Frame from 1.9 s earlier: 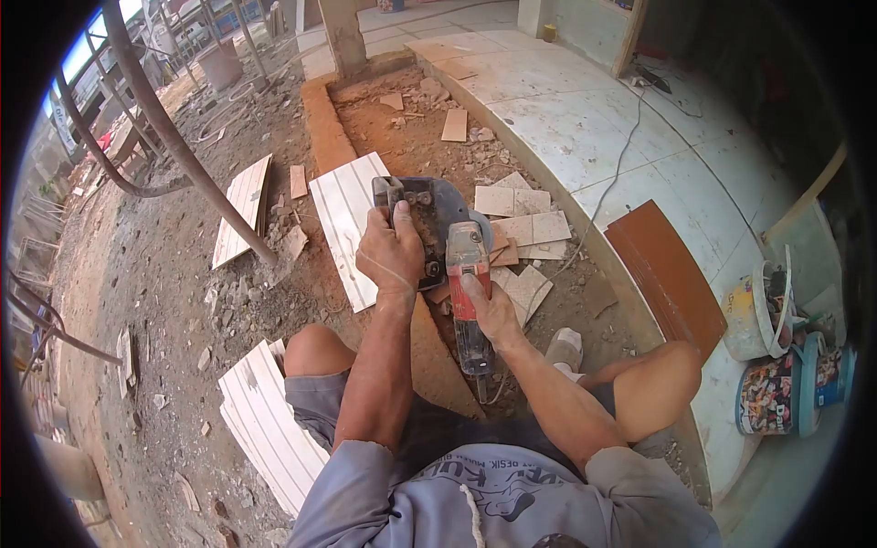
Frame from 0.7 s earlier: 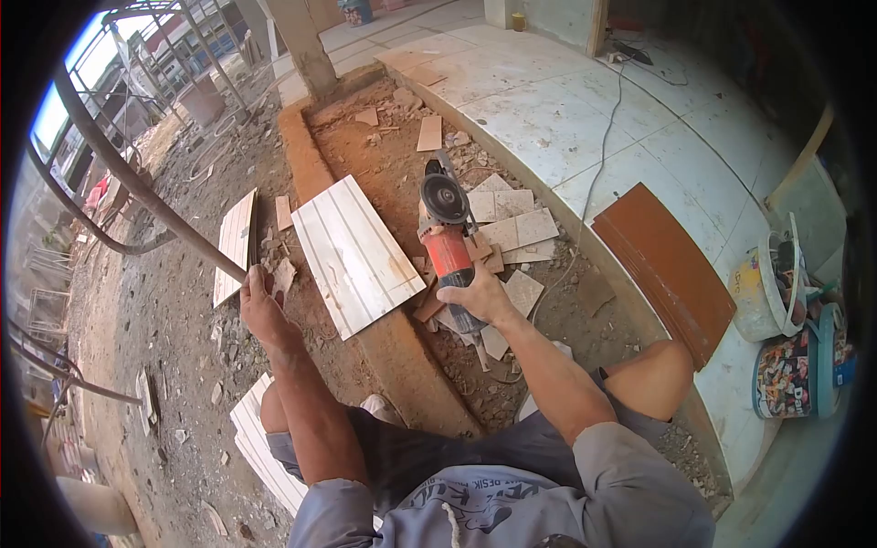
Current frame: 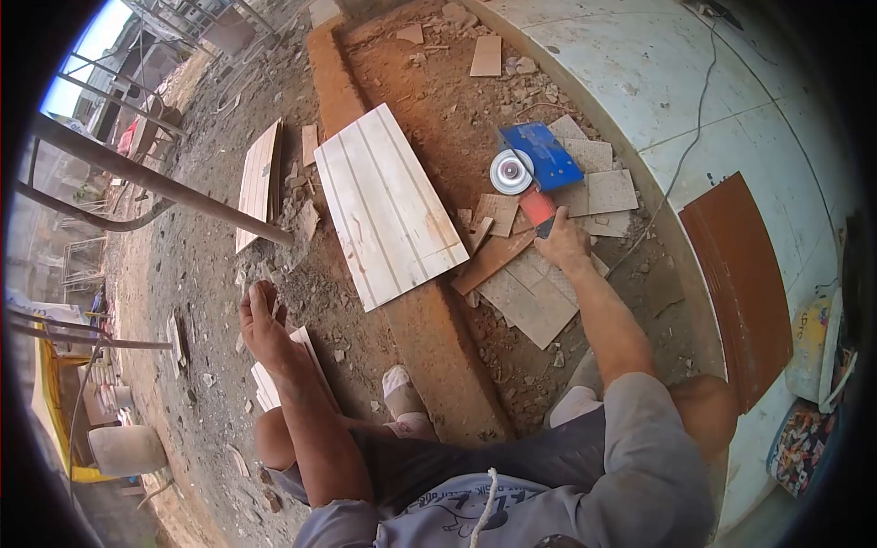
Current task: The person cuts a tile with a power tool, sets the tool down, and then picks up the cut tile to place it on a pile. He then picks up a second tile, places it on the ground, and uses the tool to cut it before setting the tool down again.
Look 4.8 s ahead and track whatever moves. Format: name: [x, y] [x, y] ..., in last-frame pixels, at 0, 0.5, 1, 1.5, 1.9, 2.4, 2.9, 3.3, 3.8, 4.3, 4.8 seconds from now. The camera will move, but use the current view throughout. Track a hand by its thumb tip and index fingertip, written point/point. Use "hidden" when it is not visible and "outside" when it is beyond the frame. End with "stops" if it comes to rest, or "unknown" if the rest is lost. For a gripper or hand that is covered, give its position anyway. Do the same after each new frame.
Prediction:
red angle grinder with blue guide plate: [537, 205] [535, 206] [528, 212] [526, 215] [516, 218] [497, 234] stops
left hand: [253, 289]/[259, 283] [227, 305]/[241, 293] [181, 343]/[195, 326] [169, 329]/[184, 317] [245, 292]/[249, 290] [251, 292]/[257, 290] [297, 322]/[296, 309] [322, 334]/[312, 316] [352, 339]/[343, 318] unknown
right hand: [539, 242]/[566, 214] [537, 241]/[563, 215] [538, 252]/[567, 228] [543, 259]/[570, 236] [551, 262]/[580, 234] [645, 188]/[664, 166] [723, 195]/[729, 209] [696, 222]/[705, 226] [708, 217]/[716, 223] stops

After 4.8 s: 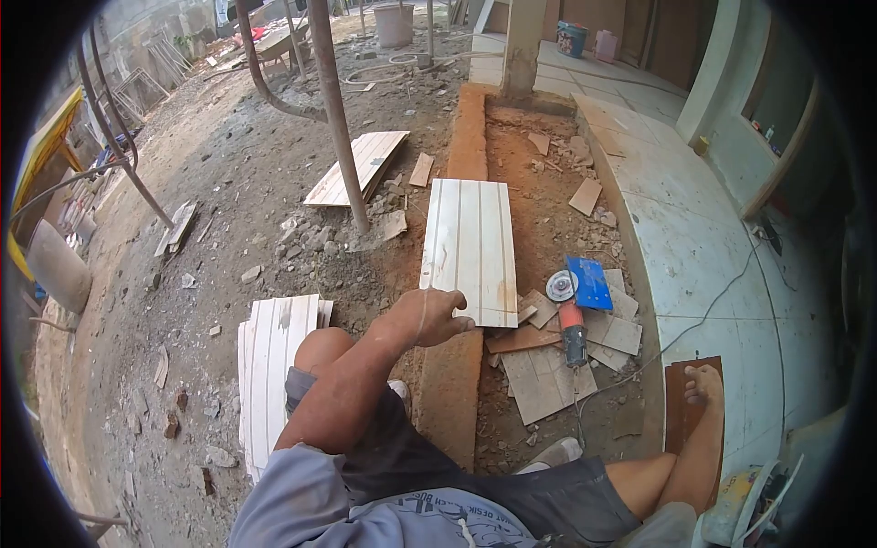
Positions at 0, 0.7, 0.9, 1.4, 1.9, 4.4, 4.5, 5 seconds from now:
right hand: [690, 369]/[694, 375] [696, 358]/[700, 371] [694, 360]/[699, 372] [687, 369]/[690, 376] [705, 345]/[714, 357] unknown

